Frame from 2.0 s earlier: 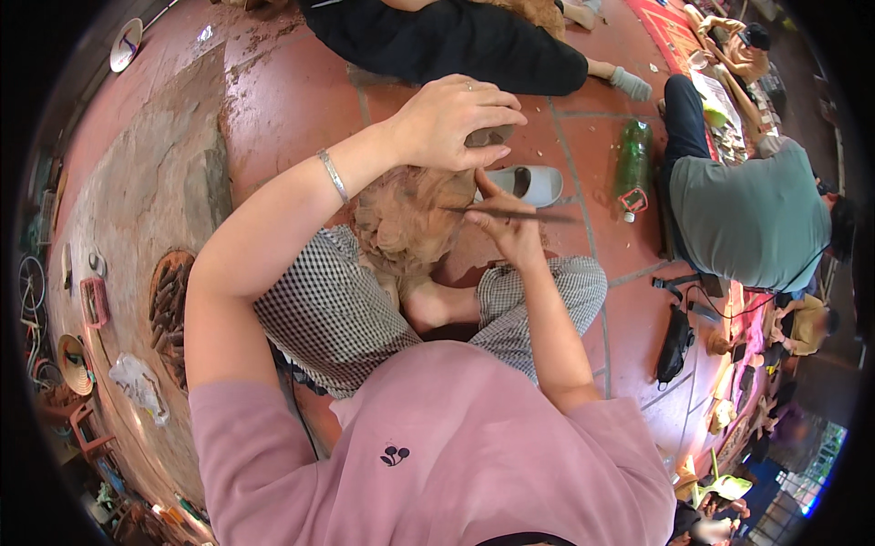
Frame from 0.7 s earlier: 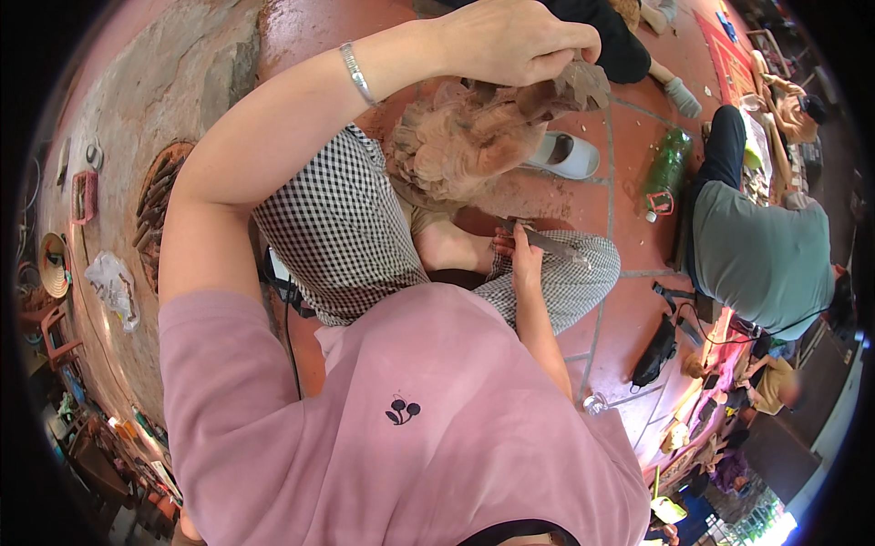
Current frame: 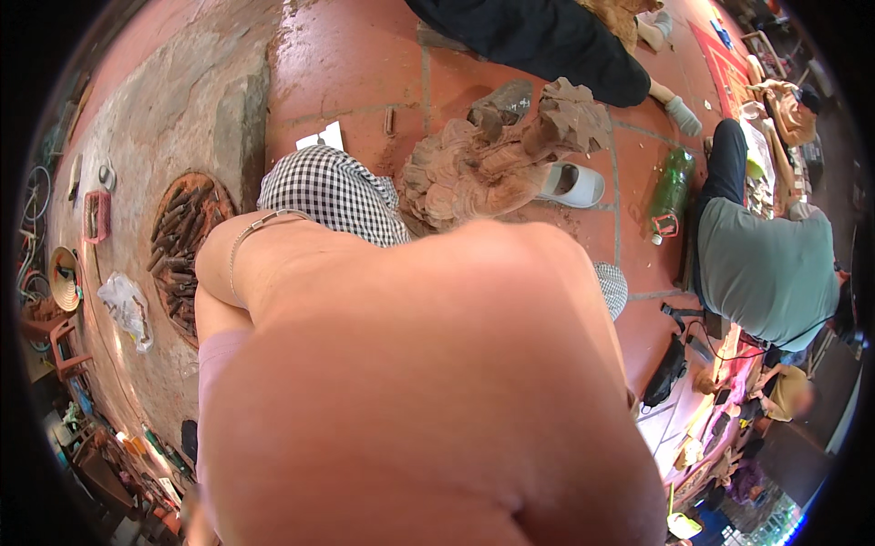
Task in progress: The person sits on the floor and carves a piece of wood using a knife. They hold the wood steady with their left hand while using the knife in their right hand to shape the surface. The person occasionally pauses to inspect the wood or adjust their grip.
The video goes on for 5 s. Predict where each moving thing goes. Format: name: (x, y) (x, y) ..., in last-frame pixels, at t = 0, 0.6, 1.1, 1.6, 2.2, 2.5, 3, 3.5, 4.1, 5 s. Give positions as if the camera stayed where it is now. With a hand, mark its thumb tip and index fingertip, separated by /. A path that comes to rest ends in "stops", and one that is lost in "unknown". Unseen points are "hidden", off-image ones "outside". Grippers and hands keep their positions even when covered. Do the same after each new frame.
carved brown wooden sculpture: (496, 158) (496, 158) (495, 182) (490, 182) (519, 186) (515, 182) (505, 188) (502, 173) stops
long flat carving knife: hidden hidden (539, 262) (534, 259) (534, 265) (532, 262) (556, 264) (524, 222) (508, 207) hidden
left hand: (499, 516)/(518, 497) (583, 464)/(604, 437) (589, 145)/(594, 87) (584, 147)/(593, 98) (547, 154)/(599, 123) (531, 146)/(591, 124) (536, 172)/(586, 143) (584, 286)/(603, 268) (580, 263)/(614, 227) (589, 273)/(627, 244)
right hand: (514, 254)/(506, 257) (512, 254)/(505, 257) (511, 251)/(507, 252) (509, 248)/(504, 252) (509, 250)/(504, 255) (507, 247)/(505, 253) (527, 243)/(525, 244) (526, 217)/(534, 203) (526, 230)/(541, 182) (568, 214)/(548, 182)

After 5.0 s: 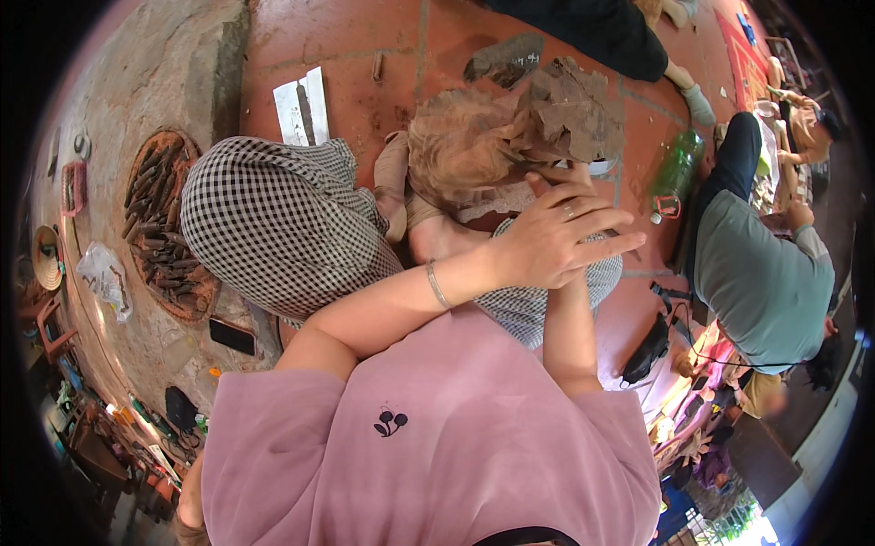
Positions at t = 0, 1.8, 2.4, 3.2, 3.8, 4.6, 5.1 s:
carved brown wooden sculpture: (503, 139) (521, 144) (524, 140) (506, 125) (503, 114) (495, 110) (487, 108)
long flat carving knife: hidden (590, 225) (562, 214) (540, 199) (534, 204) (525, 192) (519, 196)
left hand: (588, 259)/(636, 237) (510, 161)/(507, 128) (517, 182)/(506, 126) (490, 158)/(477, 125) (472, 147)/(462, 121) (463, 133)/(452, 104) (460, 139)/(448, 103)
right hand: (574, 192)/(553, 149) (572, 204)/(570, 201) (519, 187)/(528, 175) (504, 177)/(518, 163) (495, 171)/(512, 158) (489, 167)/(502, 155) (487, 172)/(498, 160)

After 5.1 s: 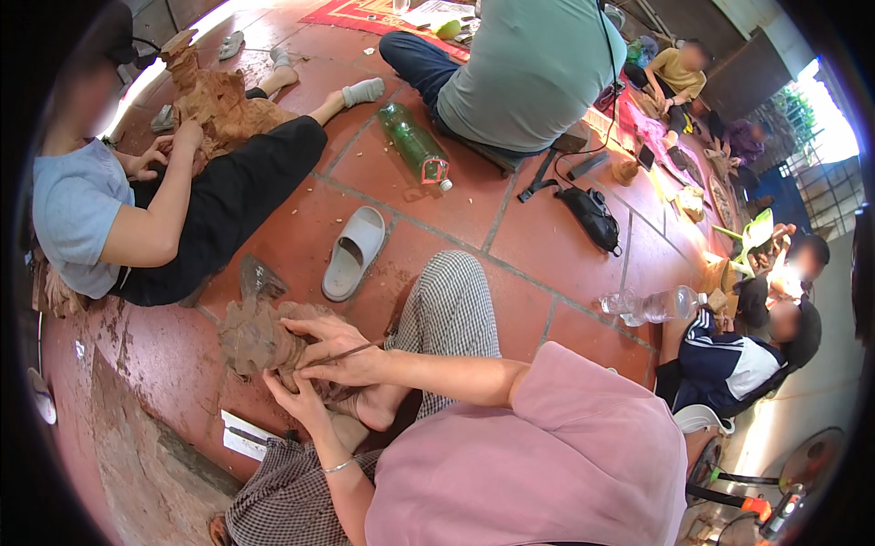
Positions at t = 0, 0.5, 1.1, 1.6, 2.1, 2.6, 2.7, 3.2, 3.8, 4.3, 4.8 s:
carved brown wooden sculpture: (271, 347) (273, 346) (276, 349) (283, 344) (284, 339) (284, 339) (283, 339) (288, 337) (287, 339) (282, 342) (277, 338)
long flat carving knife: (336, 356) (327, 343) (337, 321) (336, 331) (345, 338) (340, 330) (339, 331) (363, 306) (382, 366) (366, 387) (313, 350)
left hand: (294, 367)/(269, 359) (298, 365)/(266, 360) (306, 357)/(273, 355) (324, 350)/(280, 353) (326, 354)/(284, 354) (323, 351)/(282, 350) (322, 351)/(281, 350) (325, 352)/(285, 351) (328, 369)/(284, 350) (299, 370)/(274, 362) (316, 358)/(286, 353)
right hand: (307, 376)/(303, 362) (314, 375)/(303, 361) (323, 361)/(310, 350) (331, 357)/(316, 347) (331, 361)/(316, 350) (329, 357)/(314, 346) (328, 358)/(313, 347) (337, 331)/(333, 321) (353, 389)/(345, 373) (349, 377)/(318, 379) (339, 350)/(331, 344)

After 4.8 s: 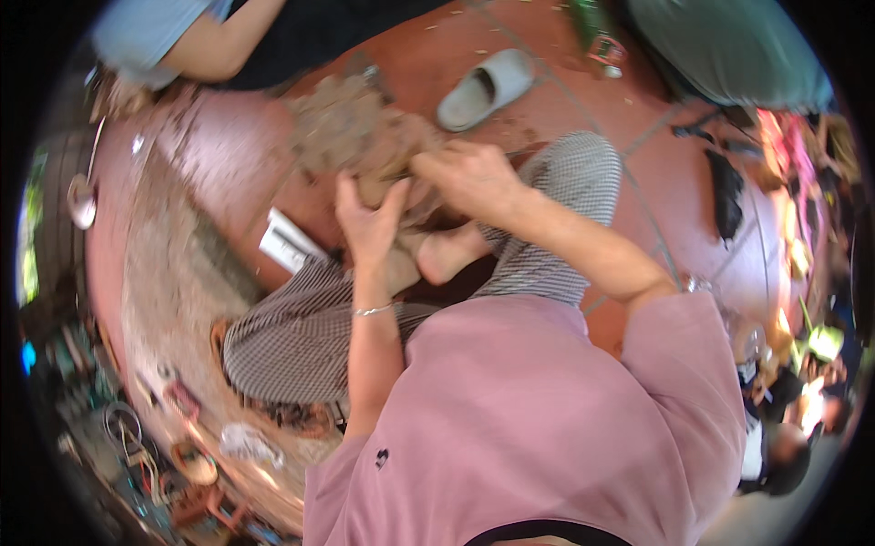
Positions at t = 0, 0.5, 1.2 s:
long flat carving knife: (403, 172) (429, 153) (425, 153)
left hand: (401, 182)/(367, 167) (418, 180)/(369, 162) (423, 174)/(368, 157)
right hand: (433, 183)/(427, 173) (447, 180)/(442, 173) (448, 173)/(440, 165)

